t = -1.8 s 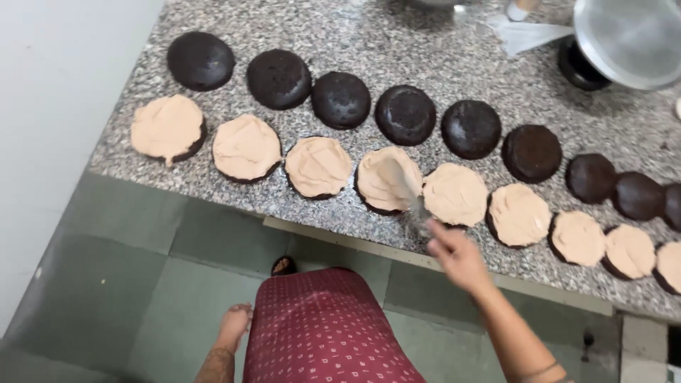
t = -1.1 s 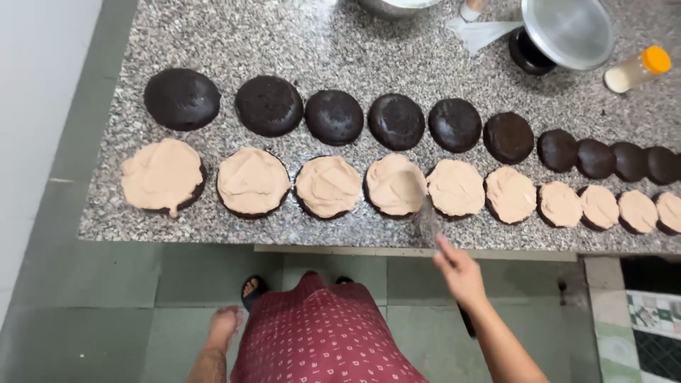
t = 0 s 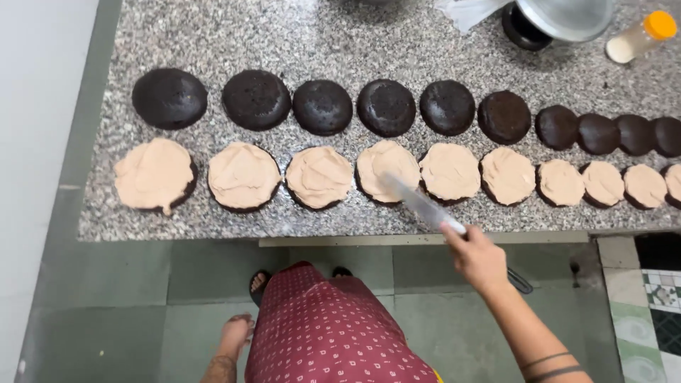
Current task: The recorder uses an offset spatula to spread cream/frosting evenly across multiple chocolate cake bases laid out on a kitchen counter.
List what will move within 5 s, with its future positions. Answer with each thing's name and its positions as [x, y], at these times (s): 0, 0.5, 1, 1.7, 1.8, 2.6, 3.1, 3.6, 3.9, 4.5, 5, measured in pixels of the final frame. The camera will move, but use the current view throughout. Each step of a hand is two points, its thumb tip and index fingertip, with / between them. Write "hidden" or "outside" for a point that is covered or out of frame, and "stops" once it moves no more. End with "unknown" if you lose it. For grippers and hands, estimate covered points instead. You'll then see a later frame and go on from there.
long metal icing spatula with black handle: [449, 223] [444, 222] [422, 217] [370, 221] [384, 209] [350, 213] [375, 209] [376, 219] [379, 220] [324, 230] [291, 199]
left hand: [252, 317]/[255, 313] [262, 315]/[267, 315] [235, 302]/[240, 303] [219, 313]/[226, 317] [219, 316]/[225, 316] [234, 324]/[241, 326] [232, 320]/[239, 321] [242, 321]/[247, 319] [237, 319]/[243, 322] [238, 319]/[244, 320] [236, 329]/[243, 329]
right hand: [457, 244]/[447, 221] [439, 247]/[433, 226] [420, 234]/[423, 215] [373, 237]/[365, 217] [391, 235]/[376, 217] [364, 229]/[351, 210] [387, 226]/[374, 207] [373, 245]/[370, 223] [382, 244]/[372, 222] [336, 248]/[328, 226] [297, 227]/[287, 209]

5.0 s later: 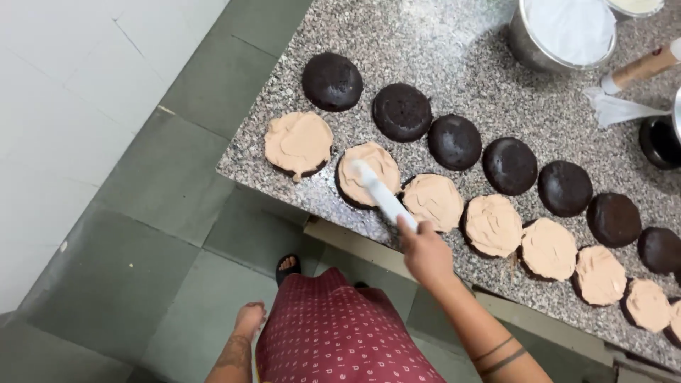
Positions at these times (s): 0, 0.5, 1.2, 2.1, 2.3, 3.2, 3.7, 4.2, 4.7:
long metal icing spatula with black handle: [404, 219] [429, 231] [427, 231] [383, 242] [374, 246] [320, 201] [323, 200] [351, 221] [329, 189]
left hand: [264, 305]/[269, 309] [239, 272]/[242, 275] [244, 285]/[247, 288] [204, 257]/[206, 263] [197, 247]/[197, 258] [214, 271]/[215, 279] [187, 277]/[192, 273] [195, 249]/[199, 251] [198, 264]/[202, 264]
right hand: [400, 247]/[396, 227] [423, 254]/[418, 235] [423, 259]/[415, 234] [368, 261]/[374, 240] [366, 265]/[375, 246] [315, 228]/[318, 204] [321, 219]/[325, 199] [362, 233]/[352, 213] [321, 212]/[321, 191]

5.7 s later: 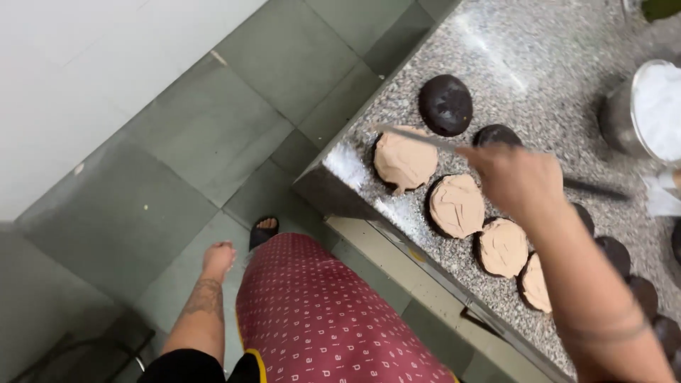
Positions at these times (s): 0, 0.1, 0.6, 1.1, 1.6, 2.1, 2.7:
long metal icing spatula with black handle: [473, 155] [487, 115] [511, 170] [408, 227] [399, 236] [509, 317] [461, 365]
left hand: [231, 242]/[234, 247] [243, 268]/[248, 273] [267, 334]/[272, 338] [254, 215]/[258, 217] [243, 253]/[242, 253] [271, 221]/[268, 229] [300, 259]/[301, 259]
right hand: [481, 161]/[454, 148] [451, 132]/[442, 134] [510, 188]/[489, 169] [407, 250]/[406, 229] [394, 263]/[402, 243] [476, 320]/[510, 322] outside/[459, 356]

